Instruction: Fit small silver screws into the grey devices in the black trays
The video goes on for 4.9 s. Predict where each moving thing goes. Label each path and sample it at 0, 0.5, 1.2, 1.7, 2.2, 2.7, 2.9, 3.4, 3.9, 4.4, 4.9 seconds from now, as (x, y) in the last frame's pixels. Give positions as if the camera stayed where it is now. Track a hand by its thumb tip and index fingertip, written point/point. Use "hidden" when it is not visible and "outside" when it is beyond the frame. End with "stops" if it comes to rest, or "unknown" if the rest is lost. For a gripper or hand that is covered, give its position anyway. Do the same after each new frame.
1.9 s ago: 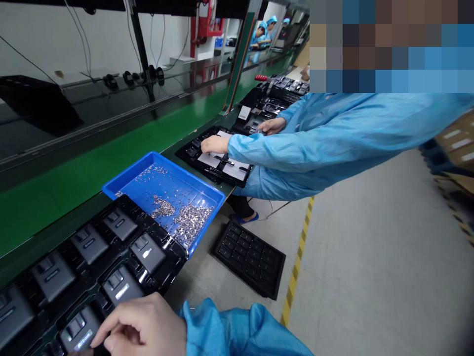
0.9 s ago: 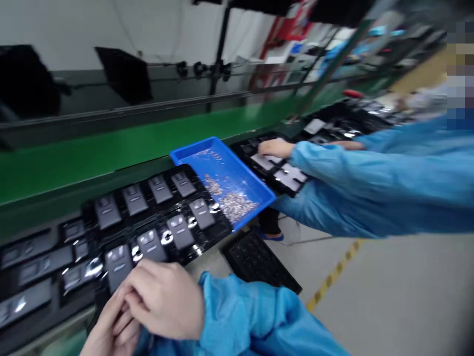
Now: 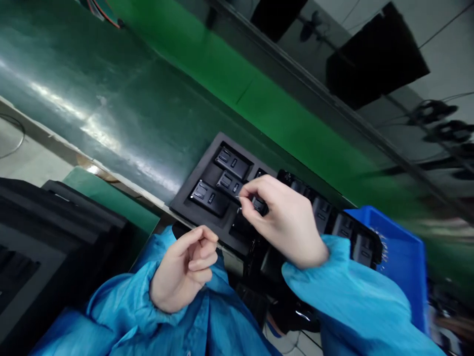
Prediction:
few small silver screws: hidden hidden (174, 247) (185, 242) (197, 243) (201, 240) (196, 242) (194, 240) (194, 241) (196, 241) (200, 244)
small silver screw: (239, 196) (218, 185) hidden hidden hidden hidden hidden hidden hidden hidden hidden
small silver screw: hidden hidden hidden hidden hidden (216, 231) (240, 187) (228, 172) hidden hidden hidden
left hand: (205, 228)/(213, 237) (184, 219)/(191, 226) (173, 213)/(195, 214) (166, 200)/(209, 194) (184, 201)/(220, 191) (200, 203)/(227, 197) (197, 206)/(223, 200) (195, 205)/(222, 199) (194, 206)/(221, 200) (181, 200)/(222, 194) (183, 200)/(226, 196)
right hand: (248, 197)/(242, 201) (223, 183)/(224, 188) (227, 197)/(216, 188) (217, 224)/(213, 223) (206, 238)/(205, 244) (223, 225)/(223, 228) (246, 188)/(242, 190) (232, 169)/(230, 171) (232, 178)/(225, 173) (229, 201)/(221, 198) (207, 239)/(208, 245)

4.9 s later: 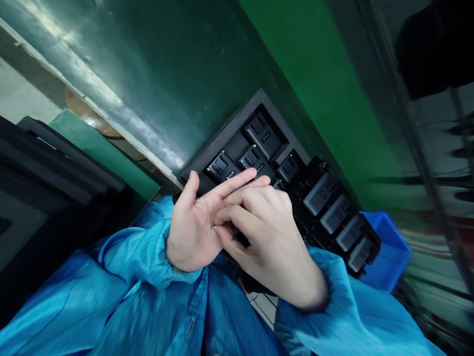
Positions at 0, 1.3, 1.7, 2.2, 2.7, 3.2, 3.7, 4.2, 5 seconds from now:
few small silver screws: (213, 224) (211, 217) (209, 214) (204, 214) (200, 214) (196, 215) (194, 209) (215, 207) hidden
small silver screw: hidden hidden (246, 185) (248, 129) (243, 125) hidden hidden hidden hidden
left hand: (198, 170)/(256, 173) (194, 167)/(253, 164) (194, 166)/(248, 163) (190, 168)/(246, 165) (187, 168)/(242, 165) (184, 169)/(237, 164) (176, 161)/(234, 157) (198, 149)/(266, 155) (216, 158)/(279, 171)
right hand: (222, 220)/(222, 226) (215, 215)/(219, 225) (252, 177)/(248, 184) (257, 128)/(253, 130) (251, 125)/(249, 134) (256, 139)/(242, 126) (256, 136)/(244, 126) (247, 201)/(242, 207) (237, 208)/(235, 218)

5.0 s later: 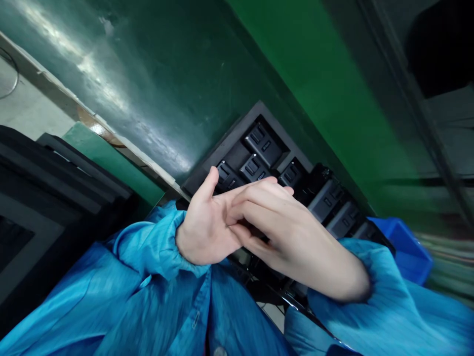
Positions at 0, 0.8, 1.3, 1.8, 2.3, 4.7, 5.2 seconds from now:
glossy black tray of eight grey devices: (330, 227) (330, 227) (330, 227) (330, 227) (323, 247) hidden (308, 216)
left hand: (217, 170)/(278, 182) (224, 175)/(278, 194) (222, 169)/(274, 190) (239, 174)/(278, 195) (323, 242)/(298, 211) unknown
right hand: (237, 219)/(235, 229) (265, 115)/(261, 122) (264, 123)/(256, 125) (410, 156)/(381, 135) (373, 319)/(363, 310) (410, 255)/(427, 253) unknown

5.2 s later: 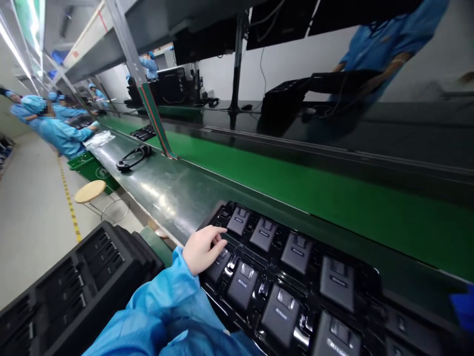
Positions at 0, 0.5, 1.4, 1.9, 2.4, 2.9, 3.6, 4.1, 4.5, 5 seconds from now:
handful of small silver screws: hidden hidden hidden (293, 311) (281, 300) (292, 315) (294, 316) (280, 309) (277, 309) (274, 306)
small silver screw: hidden hidden hidden hidden hidden hidden (302, 304) (392, 345) (374, 340) hidden
left hand: (227, 239)/(229, 233) (225, 240)/(227, 230) (314, 280)/(364, 317) (293, 279)/(324, 285) (286, 271)/(321, 278) (296, 286)/(318, 293) (299, 290)/(329, 300) (288, 282)/(321, 292) (287, 282)/(311, 291) (286, 285)/(305, 285)

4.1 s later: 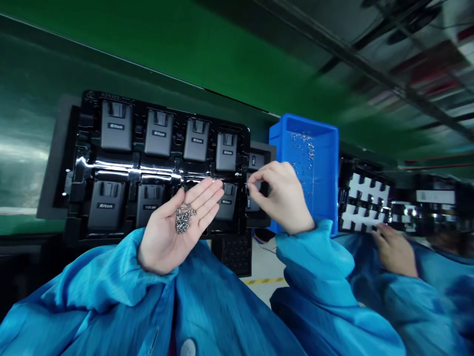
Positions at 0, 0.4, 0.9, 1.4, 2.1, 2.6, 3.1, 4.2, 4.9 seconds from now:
handful of small silver screws: (183, 219) (182, 217) (179, 217) (186, 227) (188, 235) (186, 231) (160, 222) (169, 237) (155, 228)
small silver screw: hidden hidden hidden hidden hidden (220, 203) (218, 185) hidden hidden
left hand: (185, 188)/(211, 178) (184, 188)/(204, 179) (184, 191)/(199, 177) (188, 195)/(215, 187) (191, 202)/(206, 207) (187, 199)/(211, 190) (156, 191)/(181, 179) (171, 204)/(179, 208) (151, 195)/(178, 182)
right hand: (252, 181)/(251, 185) (243, 181)/(239, 185) (238, 184)/(233, 183) (231, 207)/(227, 204) (197, 214)/(200, 219) (222, 198)/(221, 203) (223, 179)/(223, 185) (172, 213)/(175, 215) (214, 190)/(211, 193)

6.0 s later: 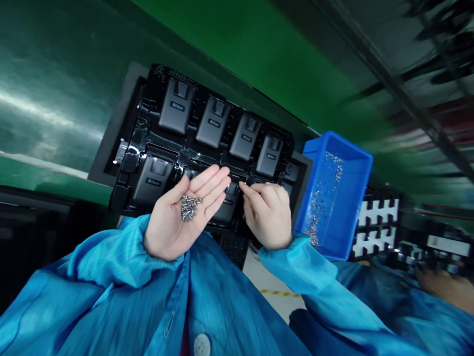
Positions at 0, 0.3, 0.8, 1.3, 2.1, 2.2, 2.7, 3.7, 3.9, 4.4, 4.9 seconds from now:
handful of small silver screws: (189, 207) (194, 213) (200, 223) (203, 223) hidden hidden hidden (154, 201) (151, 200) (145, 201) hidden
small silver screw: hidden hidden hidden hidden (234, 213) (235, 213) (234, 214) (226, 175) (223, 179) hidden hidden
left hand: (190, 176)/(214, 167) (197, 178)/(225, 172) (204, 190)/(219, 199) (207, 191)/(221, 199) (236, 209)/(229, 214) (237, 209)/(231, 213) (236, 208)/(231, 214) (153, 168)/(174, 168) (155, 171)/(170, 169) (149, 172)/(159, 171) (76, 121)/(61, 97)
right hand: (247, 195)/(238, 184) (251, 199)/(247, 190) (208, 210)/(207, 213) (217, 204)/(217, 212) (240, 208)/(237, 211) (241, 209)/(240, 211) (238, 209)/(238, 213) (234, 171)/(232, 177) (230, 174)/(230, 179) (228, 185)/(224, 182) (233, 108)/(226, 105)

